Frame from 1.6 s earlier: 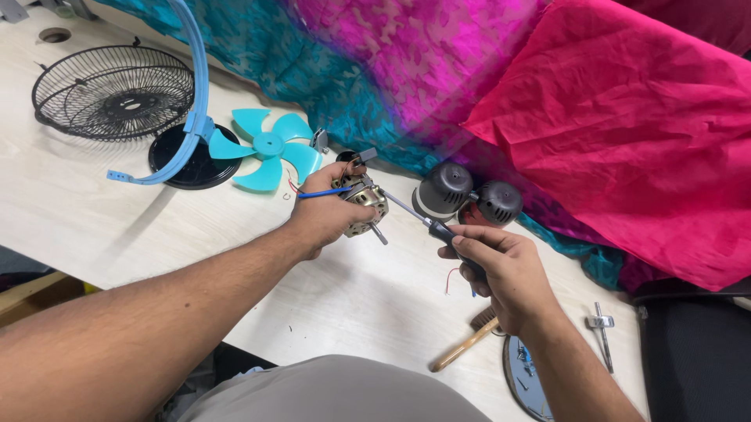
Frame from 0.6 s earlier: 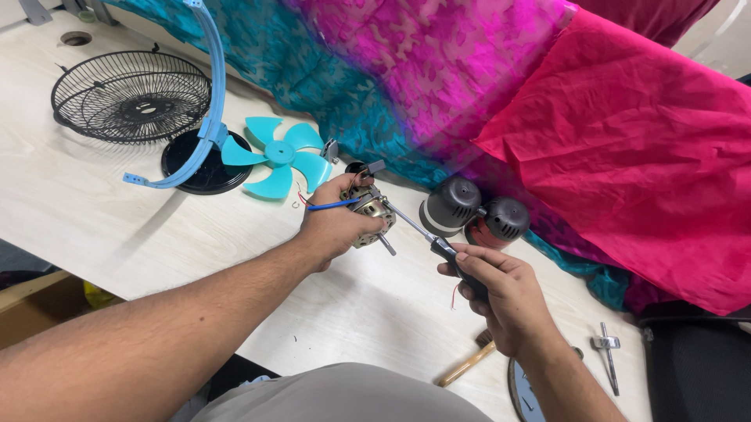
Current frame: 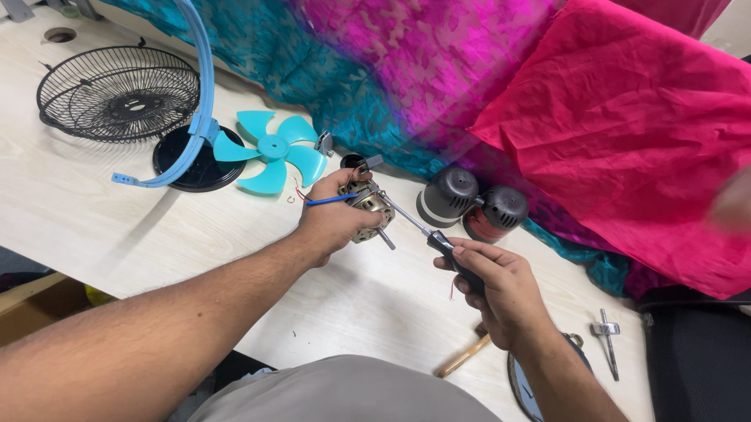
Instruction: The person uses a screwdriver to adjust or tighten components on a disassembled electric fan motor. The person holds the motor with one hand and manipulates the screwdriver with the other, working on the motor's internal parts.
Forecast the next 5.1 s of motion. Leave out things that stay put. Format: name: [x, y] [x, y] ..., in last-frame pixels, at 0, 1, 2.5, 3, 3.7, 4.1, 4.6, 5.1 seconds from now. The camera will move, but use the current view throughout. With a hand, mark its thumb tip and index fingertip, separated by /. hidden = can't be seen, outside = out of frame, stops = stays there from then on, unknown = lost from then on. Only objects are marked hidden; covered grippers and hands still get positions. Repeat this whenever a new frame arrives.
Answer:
metal fan motor with blue wire: [368, 210] [378, 212] [383, 217] [385, 216] [388, 223] [389, 220] [380, 229] [380, 228]
black-handled screwdriver: [437, 240] [442, 250] [448, 247] [450, 247] [452, 252] [451, 252] [447, 252] [443, 253]
left hand: [384, 220]/[374, 183] [395, 223]/[388, 186] [399, 225]/[390, 192] [401, 223]/[392, 191] [403, 228]/[393, 194] [406, 227]/[396, 194] [397, 232]/[379, 201] [397, 236]/[384, 203]
right hand: [460, 250]/[447, 243] [465, 261]/[450, 254] [471, 260]/[453, 254] [473, 259]/[455, 255] [474, 263]/[458, 259] [474, 264]/[457, 260] [469, 253]/[451, 266] [465, 255]/[450, 265]

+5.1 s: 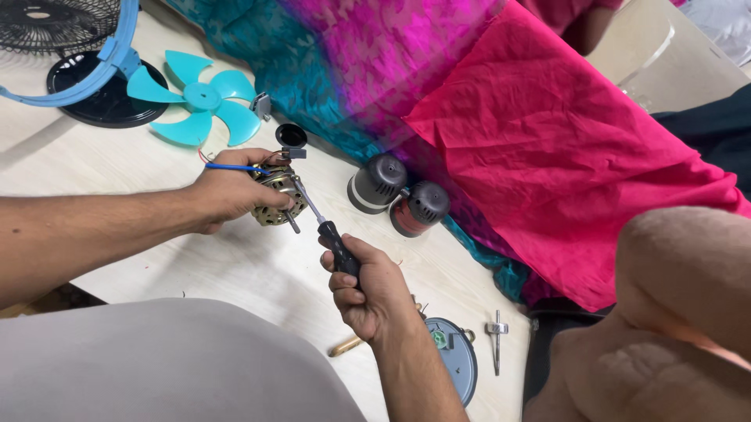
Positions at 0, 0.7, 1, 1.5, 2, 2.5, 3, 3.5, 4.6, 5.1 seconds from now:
metal fan motor with blue wire: [277, 195] [277, 197] [274, 201] [272, 198] [272, 198] [266, 203] [262, 203] [262, 203] [258, 195] [260, 195]
black-handled screwdriver: [327, 231] [325, 231] [324, 215] [320, 199] [317, 198] [318, 208] [314, 208] [312, 204] [306, 202] [312, 201]
left hand: [290, 205]/[290, 171] [290, 209]/[290, 171] [286, 207]/[282, 167] [284, 197]/[274, 154] [282, 200]/[276, 174] [274, 204]/[269, 177] [271, 203]/[267, 177] [272, 202]/[266, 177] [269, 195]/[265, 169] [269, 196]/[266, 169]
right hand: [347, 237]/[333, 244] [339, 235]/[336, 225] [328, 231]/[336, 203] [318, 219]/[327, 200] [322, 207]/[323, 198] [322, 217]/[327, 211] [322, 221]/[327, 217] [329, 205]/[324, 213] [327, 201]/[319, 223] [321, 217]/[324, 211]

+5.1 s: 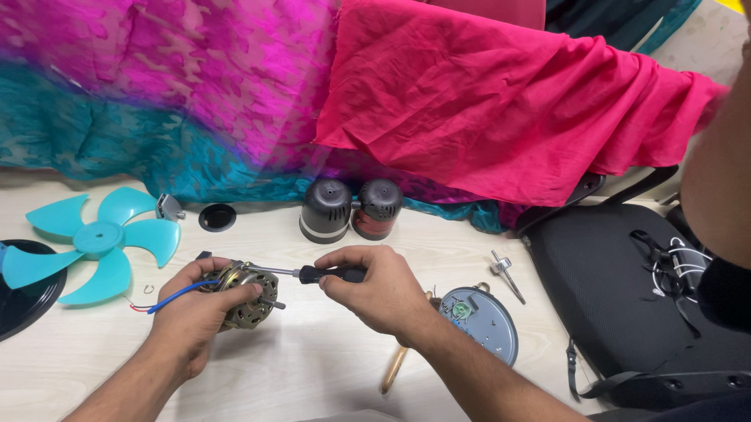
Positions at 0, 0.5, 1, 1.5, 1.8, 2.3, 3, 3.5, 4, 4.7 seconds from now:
left hand: [258, 291]/[232, 267] [260, 294]/[235, 269] [261, 296]/[238, 273] [260, 295]/[237, 273] [263, 297]/[241, 275] [263, 297]/[240, 274] [262, 300]/[241, 279] stops
right hand: [327, 284]/[322, 274] [329, 261]/[322, 273] [332, 265]/[323, 275] [328, 292]/[324, 272] [336, 273]/[328, 288] [323, 285]/[326, 275] [340, 277]/[328, 287] [328, 286]/[327, 277] [336, 285]/[327, 286] [334, 292]/[324, 289]

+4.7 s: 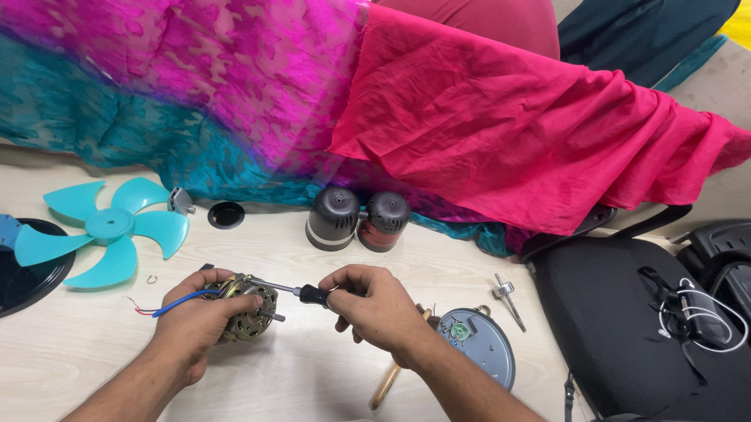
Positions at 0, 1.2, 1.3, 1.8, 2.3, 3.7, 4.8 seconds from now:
right hand: [332, 300]/[322, 296] [331, 307]/[319, 294] [330, 307]/[318, 294] [332, 305]/[319, 290] [331, 306]/[318, 289] [331, 267]/[322, 282] [299, 284]/[304, 269]

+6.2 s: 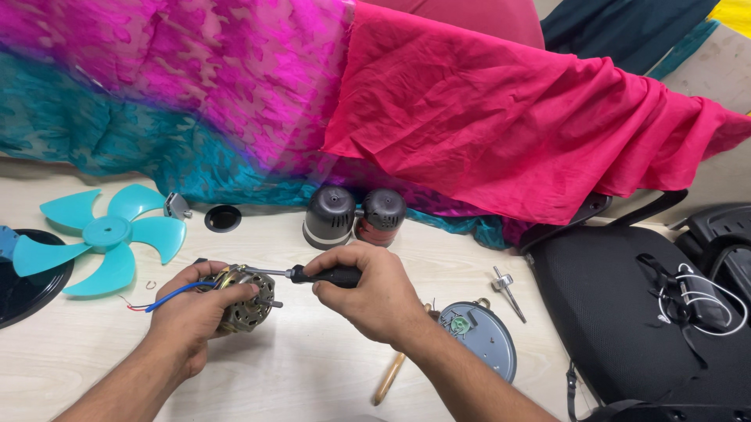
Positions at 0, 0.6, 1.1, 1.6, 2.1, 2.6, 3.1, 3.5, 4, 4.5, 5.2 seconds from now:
black-handled screwdriver: [299, 273] [300, 277] [303, 276] [304, 272] [299, 280] [299, 277] [305, 263] [303, 258] [303, 265] [313, 269] [322, 270]
right hand: [306, 281]/[305, 263] [328, 265]/[321, 282] [318, 278]/[322, 276] [316, 275]/[322, 254] [326, 266]/[325, 283] [326, 258]/[327, 281] [328, 243]/[325, 248] [318, 264]/[316, 251] [313, 256]/[318, 258] [327, 258]/[330, 261] [367, 239]/[345, 252]

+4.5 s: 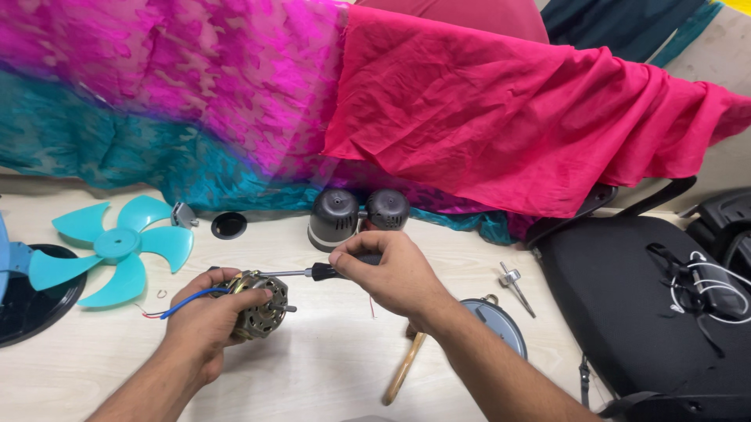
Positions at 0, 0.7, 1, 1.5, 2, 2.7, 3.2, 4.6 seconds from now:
black-handled screwdriver: [319, 271] [328, 272] [329, 274] [332, 278] [329, 280] [321, 266] [319, 261] [330, 259]
left hand: [268, 295]/[245, 277] [275, 295]/[250, 277] [276, 297]/[251, 278] [278, 301]/[252, 282] [276, 301]/[250, 285] [269, 283]/[244, 262] [267, 279]/[241, 261] [278, 291]/[250, 273]
right hand: [333, 259]/[336, 263] [372, 239]/[351, 253] [375, 248]/[351, 256] [373, 256]/[351, 265] [372, 258]/[351, 269] [348, 251]/[350, 260] [343, 250]/[345, 250] [353, 232]/[354, 245]

